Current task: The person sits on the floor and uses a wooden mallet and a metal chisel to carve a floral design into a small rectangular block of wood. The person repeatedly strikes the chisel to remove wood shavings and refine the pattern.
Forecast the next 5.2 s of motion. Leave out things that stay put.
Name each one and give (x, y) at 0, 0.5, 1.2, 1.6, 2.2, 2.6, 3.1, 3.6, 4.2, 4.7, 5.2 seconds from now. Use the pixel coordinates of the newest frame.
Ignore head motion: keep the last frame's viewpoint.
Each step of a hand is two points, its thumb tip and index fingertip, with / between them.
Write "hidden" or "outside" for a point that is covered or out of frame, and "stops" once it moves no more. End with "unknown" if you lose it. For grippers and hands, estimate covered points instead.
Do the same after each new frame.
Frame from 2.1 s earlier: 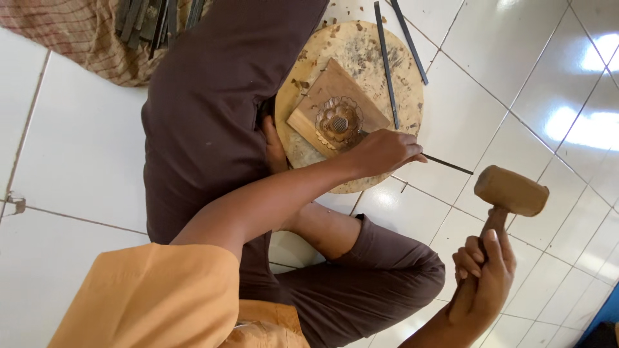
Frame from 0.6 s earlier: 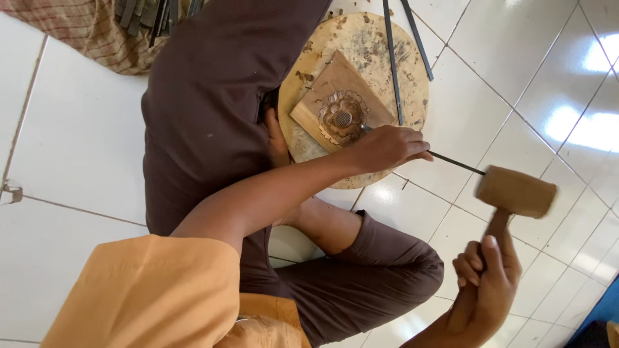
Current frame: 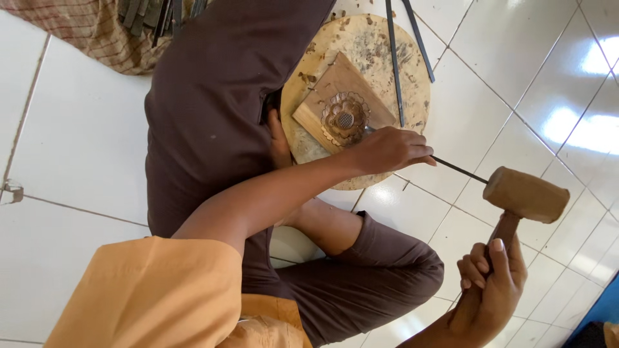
wooden mallet: (516, 209) (514, 209) (531, 208) (524, 206) (501, 221) (453, 249) (476, 252) (468, 254) (446, 255) (449, 256) (462, 266)
thin metal chisel: (427, 155) (427, 153) (431, 151) (429, 151) (425, 161) (417, 144) (379, 90) (387, 85) outside (412, 87) (312, 122)
wood block with carved flower: (344, 107) (344, 107) (344, 107) (344, 107) (344, 107) (344, 107) (384, 99) (394, 111) (440, 27) (421, 106) (343, 129)
left hand: (429, 166)/(430, 152) (430, 164)/(424, 154) (430, 161)/(428, 151) (432, 160)/(428, 150) (430, 172)/(418, 162) (420, 148)/(416, 151) (348, 140)/(392, 80) (348, 137)/(368, 81) (434, 28)/(451, 2) (427, 72)/(423, 73) (315, 118)/(342, 125)
right hand: (495, 239)/(493, 221) (493, 241)/(492, 227) (503, 238)/(511, 208) (498, 236)/(503, 212) (475, 249)/(472, 250) (444, 273)/(429, 298) (461, 279)/(456, 279) (455, 279)/(457, 264) (434, 279)/(441, 256) (438, 279)/(441, 263) (411, 270)/(394, 256)

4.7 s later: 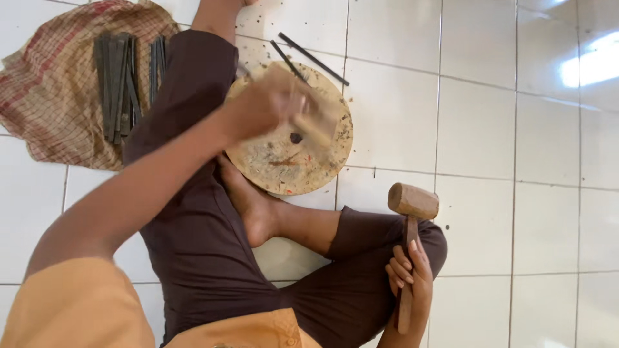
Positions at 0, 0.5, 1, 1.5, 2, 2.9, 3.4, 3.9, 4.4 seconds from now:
thin metal chisel: (282, 97) (253, 157) (278, 164) (270, 148) (336, 192) (332, 174) stops
wood block with carved flower: (302, 106) (282, 153) (286, 151) (278, 128) (273, 130) stops
left hand: (286, 83)/(282, 85) (255, 154)/(276, 150) (289, 193)/(281, 157) (282, 171)/(278, 128) (344, 204)/(330, 193) (338, 180)/(332, 178) (341, 183)/(336, 180) (338, 177)/(335, 174) (337, 180)/(332, 178)
right hand: (412, 241)/(410, 225) (370, 238)/(353, 232) (410, 243)/(408, 216) (212, 185)/(199, 202) (405, 243)/(406, 236) (404, 236)/(405, 224) (405, 236)/(404, 228) (405, 237)/(405, 232) (389, 247)/(386, 241)

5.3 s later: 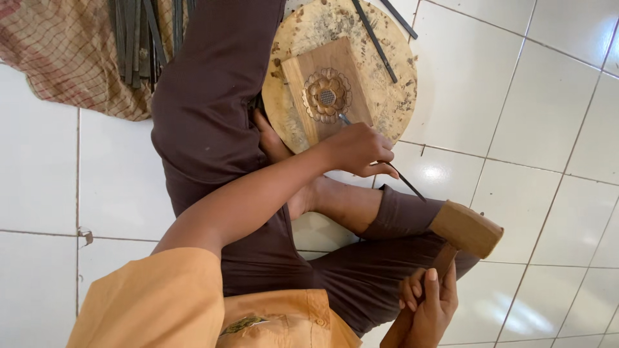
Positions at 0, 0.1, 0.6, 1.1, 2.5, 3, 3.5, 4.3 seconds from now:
wooden mallet: (455, 242) (453, 242) (450, 241) (445, 242) (444, 260) (435, 254) (433, 253) (440, 251)
thin metal chisel: (383, 159) (384, 158) (385, 163) (385, 162) (380, 170) (374, 168) (381, 168) (385, 163)
left hand: (395, 177)/(373, 162) (397, 175)/(375, 161) (399, 180)/(373, 167) (401, 177)/(375, 166) (391, 186)/(364, 169) (387, 186)/(360, 168) (392, 186)/(367, 169) (398, 178)/(368, 163)
right hand: (431, 269)/(445, 243) (429, 268)/(444, 242) (427, 267)/(437, 245) (421, 268)/(428, 248) (409, 281)/(435, 260) (405, 277)/(414, 257) (403, 275)/(408, 260) (410, 273)/(421, 253)

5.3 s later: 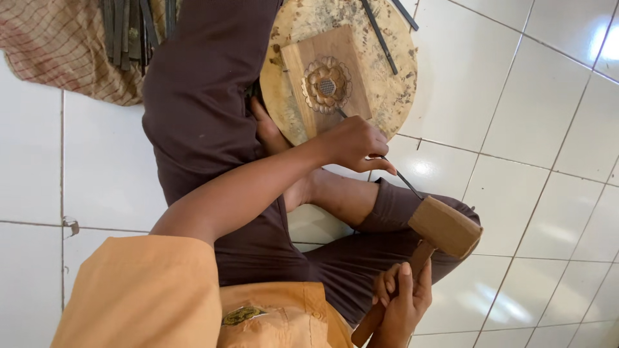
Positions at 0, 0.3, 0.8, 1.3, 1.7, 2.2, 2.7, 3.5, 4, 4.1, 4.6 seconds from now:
wooden mallet: (432, 240) (432, 245) (424, 246) (418, 247) (412, 248) (410, 248) (402, 246) (408, 249) (395, 241) (403, 243) (412, 244)
thin metal chisel: (381, 155) (381, 156) (377, 157) (374, 157) (371, 157) (370, 160) (364, 160) (366, 159) (360, 159) (363, 158) (370, 159)
left hand: (395, 172)/(363, 154) (392, 173)/(366, 156) (390, 175)/(359, 154) (387, 175)/(358, 155) (382, 177)/(353, 156) (381, 177)/(355, 158) (375, 177)/(350, 156) (378, 180)/(353, 157) (372, 178)/(347, 155) (374, 180)/(347, 154) (381, 180)/(354, 152)
right hand: (406, 264)/(422, 237) (402, 268)/(417, 246) (397, 269)/(399, 261) (390, 270)/(401, 245) (387, 271)/(398, 246) (386, 272)/(397, 246) (379, 275)/(390, 249) (382, 276)/(393, 253) (375, 270)/(386, 246) (382, 270)/(393, 245) (390, 269)/(399, 244)

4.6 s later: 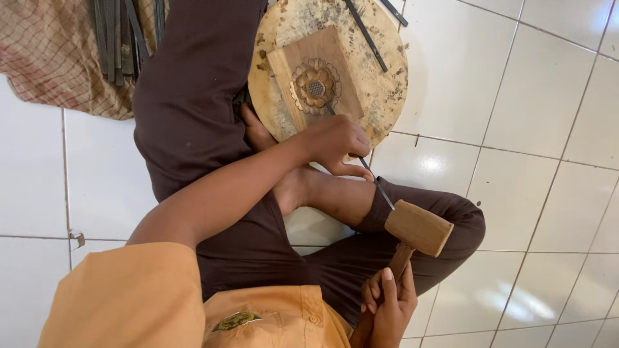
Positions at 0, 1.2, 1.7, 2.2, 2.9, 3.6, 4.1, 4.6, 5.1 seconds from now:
wooden mallet: (409, 243) (422, 241) (417, 238) (416, 237) (419, 249) (425, 248) (417, 245) (425, 245) (422, 236)
thin metal chisel: (361, 158) (351, 174) (369, 162) (373, 158) (377, 157) (375, 156) (373, 155) stops
left hand: (372, 179)/(344, 152) (360, 202)/(334, 170) (383, 188)/(354, 161) (388, 179)/(356, 158) (391, 178)/(361, 157) (391, 179)/(358, 155) (387, 179)/(358, 154) (390, 179)/(357, 152) (388, 174)/(357, 149)
right hand: (387, 268)/(396, 243) (401, 267)/(411, 240) (392, 266)/(403, 240) (392, 264)/(399, 239) (389, 277)/(399, 252) (396, 275)/(410, 253) (391, 274)/(403, 246) (399, 270)/(410, 244) (399, 263)/(406, 242)

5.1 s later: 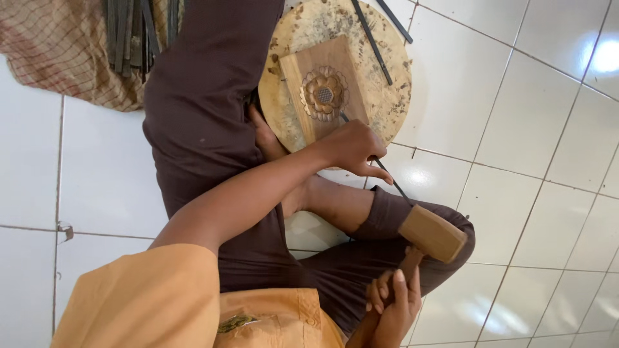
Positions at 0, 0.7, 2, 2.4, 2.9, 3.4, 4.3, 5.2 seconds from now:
wooden mallet: (421, 246) (431, 249) (439, 252) (435, 244) stops
left hand: (390, 184)/(361, 158) (393, 187)/(365, 161) (397, 183)/(368, 157) (398, 179)/(368, 154) (398, 177)/(368, 153) (399, 174)/(366, 151) (392, 186)/(366, 160) (397, 179)/(370, 156)
right hand: (397, 271)/(404, 251) (409, 271)/(415, 247) (409, 274)/(425, 249) (410, 267)/(427, 238) (415, 265)/(429, 239) (412, 261)/(421, 235) (408, 267)/(415, 241) (411, 265)/(423, 238)

